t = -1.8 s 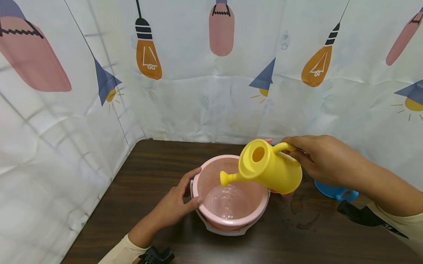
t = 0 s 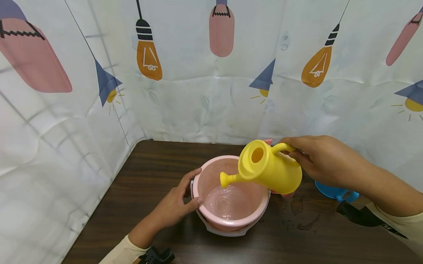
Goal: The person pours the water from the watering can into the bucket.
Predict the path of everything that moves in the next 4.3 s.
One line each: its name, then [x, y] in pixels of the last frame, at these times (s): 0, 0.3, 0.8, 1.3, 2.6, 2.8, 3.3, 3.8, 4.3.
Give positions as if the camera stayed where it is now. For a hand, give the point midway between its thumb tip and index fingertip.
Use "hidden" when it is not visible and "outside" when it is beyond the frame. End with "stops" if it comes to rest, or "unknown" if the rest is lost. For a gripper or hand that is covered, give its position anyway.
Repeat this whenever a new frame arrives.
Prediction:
yellow watering can: [270, 167] [269, 167] [268, 168] [268, 168] [266, 167] [266, 167] [264, 168] [263, 168] [261, 168]
right hand: [279, 153] [277, 154] [276, 153] [275, 152] [270, 150] [268, 150] [266, 150] [262, 150] [257, 150]

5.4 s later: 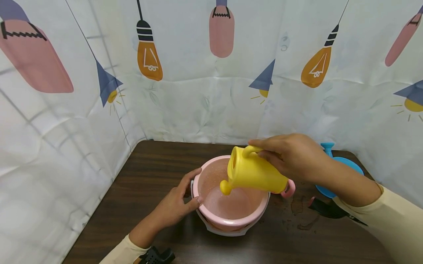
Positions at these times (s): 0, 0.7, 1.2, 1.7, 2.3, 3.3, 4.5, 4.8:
yellow watering can: [256, 171] [253, 174] [252, 175] [250, 175] [250, 175] [265, 170] [288, 173] [296, 174]
right hand: [249, 152] [242, 154] [239, 156] [237, 156] [236, 157] [268, 150] [315, 172] [321, 176]

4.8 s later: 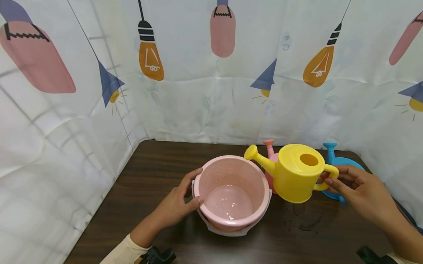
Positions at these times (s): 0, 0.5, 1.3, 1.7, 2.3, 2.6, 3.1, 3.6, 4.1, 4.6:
yellow watering can: [297, 174] [314, 170] [328, 161] [325, 161] [315, 165] [313, 167] [312, 170] stops
right hand: [323, 176] [340, 179] [354, 175] [342, 177] [327, 182] [322, 184] [320, 187] [319, 189] [316, 189] [325, 188]

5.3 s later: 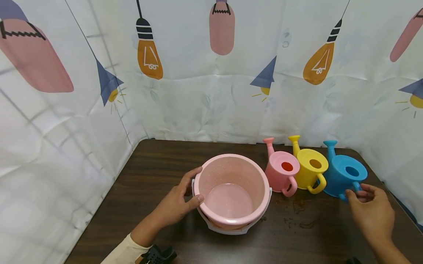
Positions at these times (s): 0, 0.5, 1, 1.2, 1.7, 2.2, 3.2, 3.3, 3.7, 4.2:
blue watering can: [344, 175] [344, 175] [343, 175] [344, 175] [351, 171] [364, 166] [359, 166] [357, 166] [348, 168] [335, 170]
right hand: [355, 190] [354, 196] [353, 196] [355, 195] [368, 191] [391, 185] [393, 176] [388, 177] [378, 175] [363, 176]

